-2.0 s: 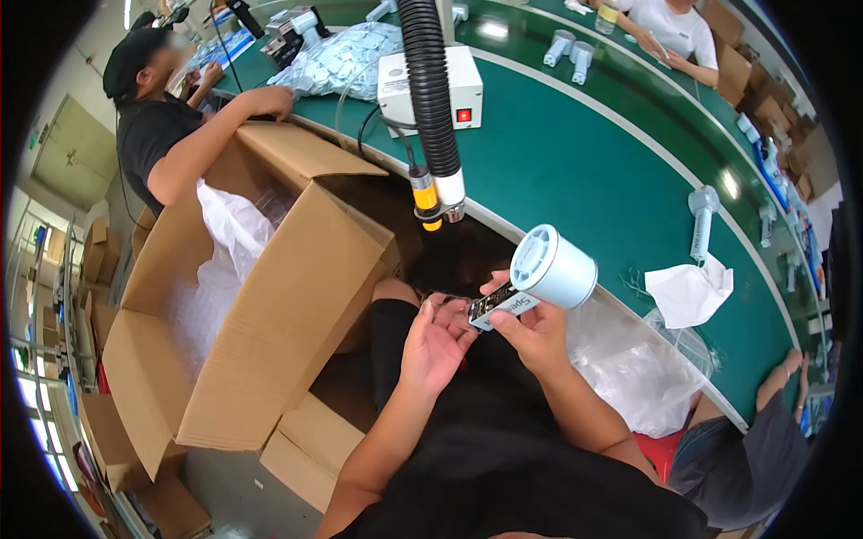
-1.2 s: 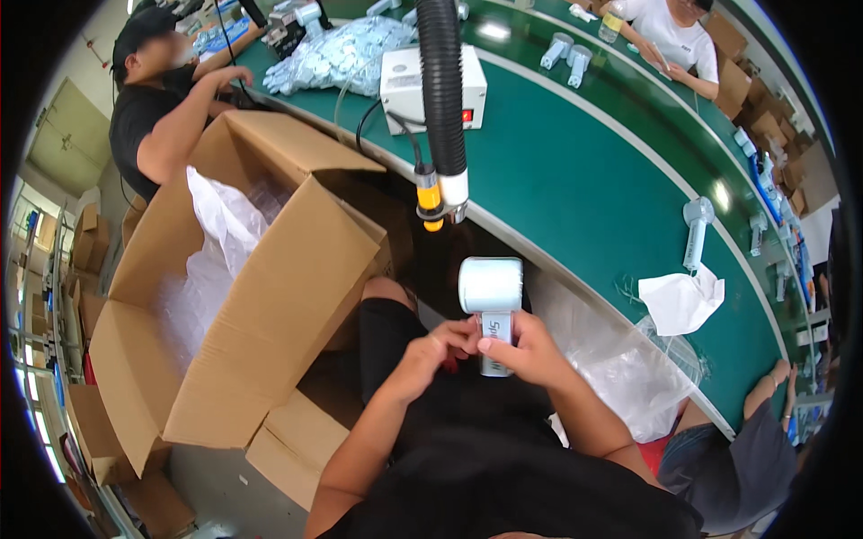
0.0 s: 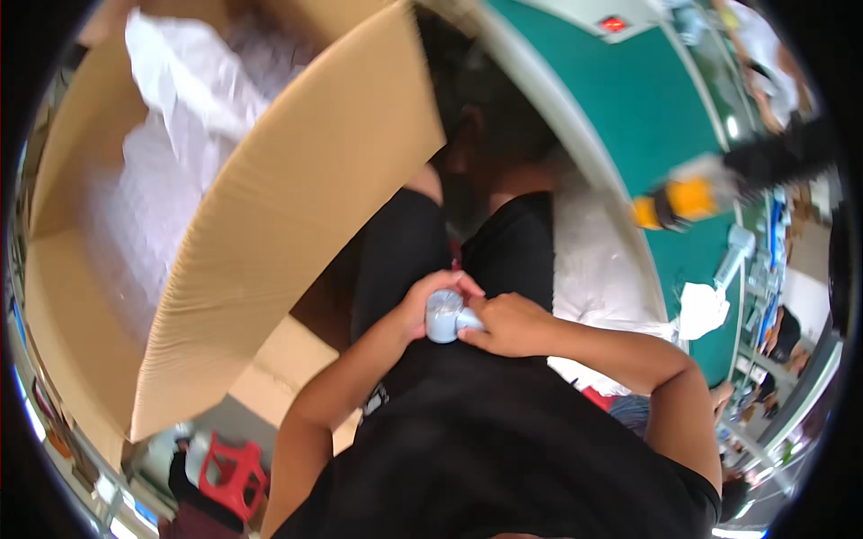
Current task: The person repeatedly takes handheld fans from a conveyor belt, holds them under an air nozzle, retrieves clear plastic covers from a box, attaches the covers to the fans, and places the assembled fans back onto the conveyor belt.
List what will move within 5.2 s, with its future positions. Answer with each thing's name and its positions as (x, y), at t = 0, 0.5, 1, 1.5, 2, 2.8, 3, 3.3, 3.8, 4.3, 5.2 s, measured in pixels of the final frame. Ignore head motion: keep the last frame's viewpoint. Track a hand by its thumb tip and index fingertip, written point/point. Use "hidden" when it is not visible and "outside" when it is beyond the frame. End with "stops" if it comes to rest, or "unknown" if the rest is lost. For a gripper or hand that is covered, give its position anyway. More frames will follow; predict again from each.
light blue handheld fan: (452, 317) (493, 336) (492, 360) (725, 148) (728, 96) (753, 108) stops
light blue handheld fan: (735, 253) (735, 253) (735, 253) (735, 253) (735, 253) (735, 253) (732, 242) (758, 322) (529, 136) (642, 222) (643, 291)
clear plastic cover: hidden hidden hidden hidden hidden hidden hidden (33, 332) (478, 254) (553, 163) (519, 266)
left hand: (455, 273)/(477, 293) (444, 273)/(470, 304) (452, 288)/(472, 326) (380, 326)/(412, 315) (253, 420)/(250, 392) (111, 218)/(99, 205) (114, 227)/(104, 213) unknown
right hand: (464, 333)/(479, 311) (549, 353)/(516, 325) (542, 378)/(518, 363) (749, 183)/(741, 141) (711, 96)/(721, 97) (754, 249)/(758, 253) (715, 234)/(719, 243) (745, 312)/(740, 298) (523, 164)/(532, 140) (622, 237)/(624, 217) (624, 323)/(621, 265)

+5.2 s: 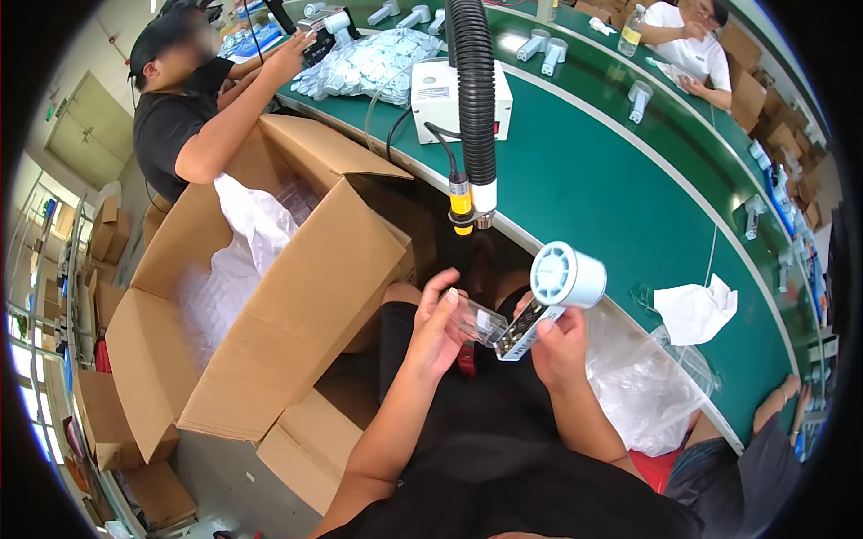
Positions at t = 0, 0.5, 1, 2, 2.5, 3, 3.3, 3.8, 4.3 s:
light blue handheld fan: (550, 294) (551, 276) (510, 338) (450, 391) (463, 383) (463, 392) (462, 398) (668, 224) (689, 130)
left hand: (449, 292)/(455, 275) (458, 312)/(503, 316) (436, 309)/(478, 306) (457, 356)/(481, 367) (434, 351)/(448, 368) (438, 351)/(451, 372) (440, 355)/(453, 377) (428, 349)/(458, 357) unknown
right hand: (542, 324)/(538, 287) (528, 316)/(530, 275) (525, 369)/(517, 359) (459, 400)/(488, 397) (492, 357)/(475, 353) (502, 384)/(482, 377) (495, 407)/(488, 390) (690, 238)/(669, 212) (670, 148)/(678, 141)

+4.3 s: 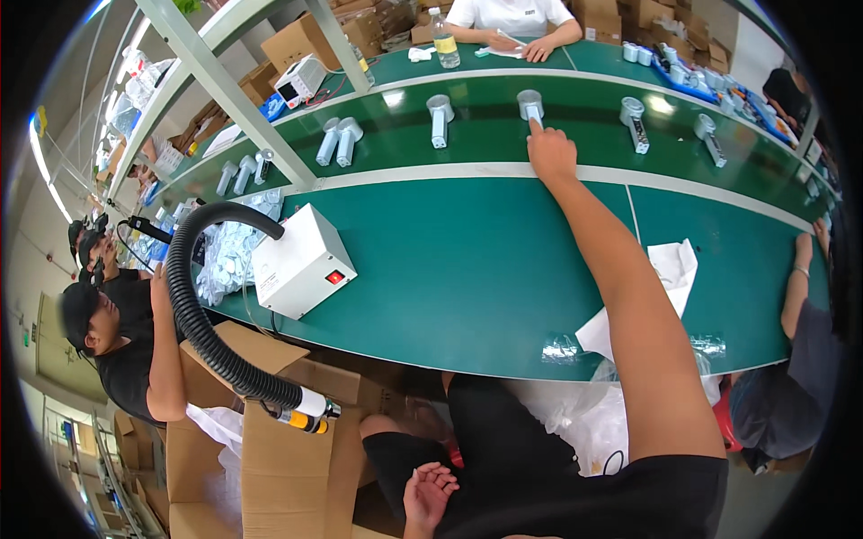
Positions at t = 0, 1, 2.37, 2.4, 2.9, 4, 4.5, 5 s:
light blue handheld fan: (531, 110) hidden (389, 180) stops
right hand: (531, 139)/(535, 125) (434, 177)/(413, 166) (470, 267)/(454, 258) (472, 264)/(456, 255) (467, 272)/(449, 265) (462, 277)/(448, 272) (454, 273)/(440, 270) (461, 276)/(447, 272)

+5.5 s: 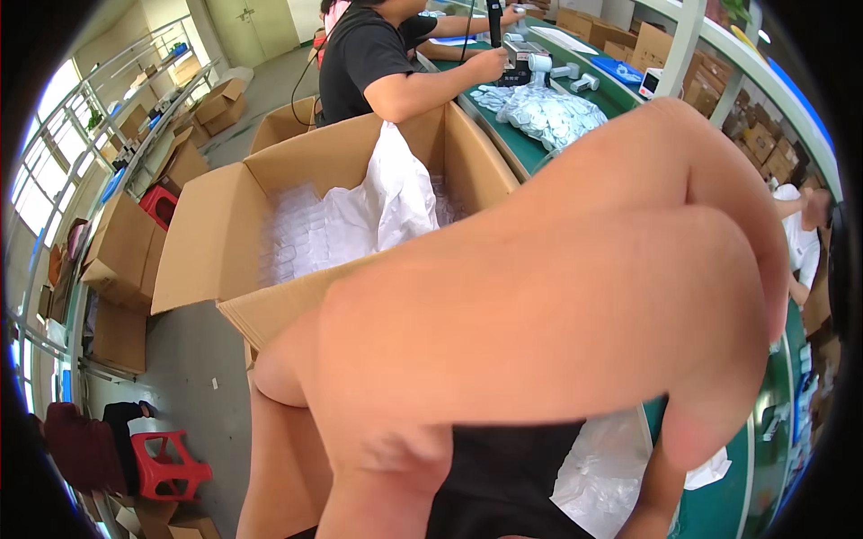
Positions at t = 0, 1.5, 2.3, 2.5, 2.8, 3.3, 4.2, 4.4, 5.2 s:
left hand: outside/(490, 482) (543, 412)/(536, 385) (424, 380)/(401, 379) (436, 365)/(415, 374) (401, 375)/(391, 382) (394, 377)/(392, 377) (415, 372)/(410, 373) (443, 375)/(447, 375) (373, 234)/(390, 211)

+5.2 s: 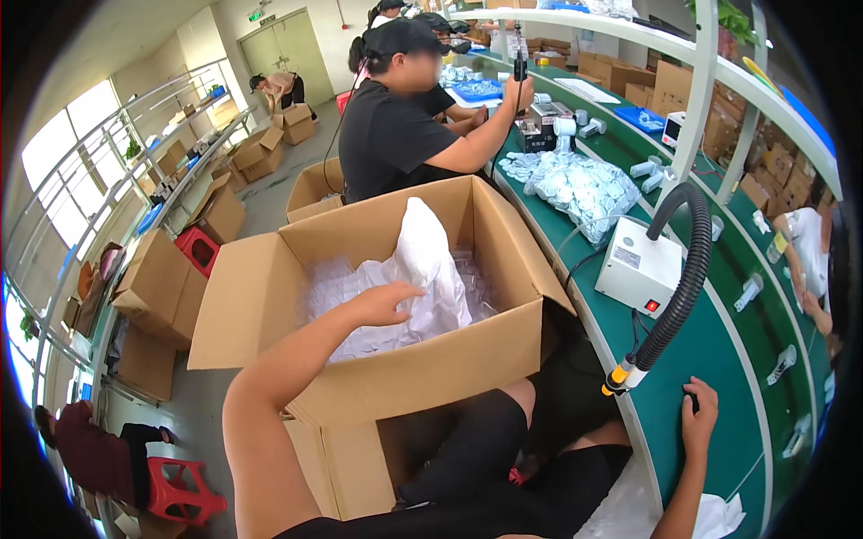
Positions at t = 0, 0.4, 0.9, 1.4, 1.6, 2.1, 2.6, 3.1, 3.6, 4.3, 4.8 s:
white paper sheet: (425, 269) (426, 277) (396, 289) (395, 272) (389, 277) (395, 273) (397, 274) (407, 270) (397, 270) (411, 275) (412, 265)
left hand: (406, 313)/(422, 291) (434, 288)/(450, 279) (384, 302)/(399, 297) (400, 284)/(401, 278) (391, 280)/(389, 280) (397, 288)/(392, 285) (396, 291)/(391, 287) (400, 267)/(413, 242) (391, 270)/(393, 237) (391, 275)/(405, 242) (405, 328)/(398, 319)

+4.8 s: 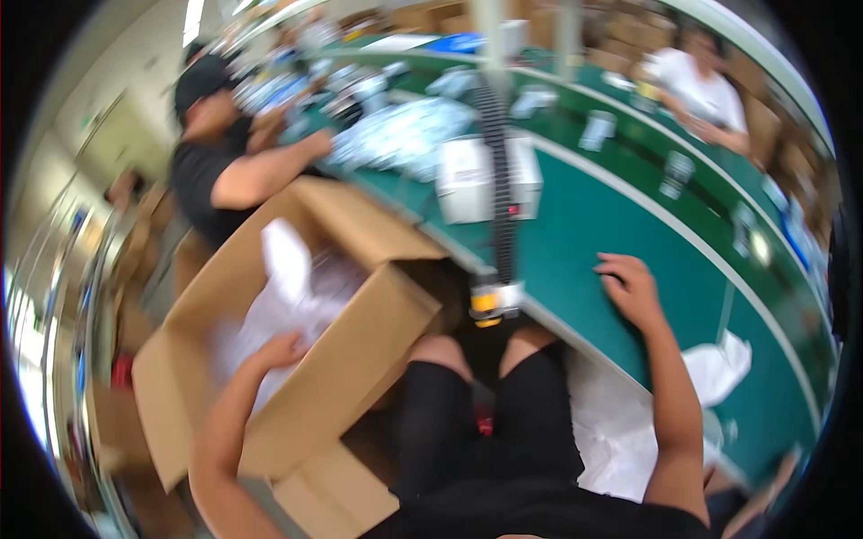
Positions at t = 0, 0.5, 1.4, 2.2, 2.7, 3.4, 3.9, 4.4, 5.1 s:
white paper sheet: (283, 290) (281, 297) (255, 311) stops
left hand: (309, 350)/(301, 344) (329, 311)/(335, 290) (319, 381)/(319, 374) (362, 316)/(367, 306) (371, 312)/(364, 314) (369, 272)/(366, 278) (364, 275)/(368, 261) (368, 316)/(364, 313) (348, 262)/(345, 267)
right hand: (612, 280)/(605, 271) (621, 281)/(615, 271) (640, 279)/(632, 275) (635, 282)/(627, 275) (633, 280)/(626, 275) (634, 282)/(628, 276) (615, 281)/(610, 274) stops

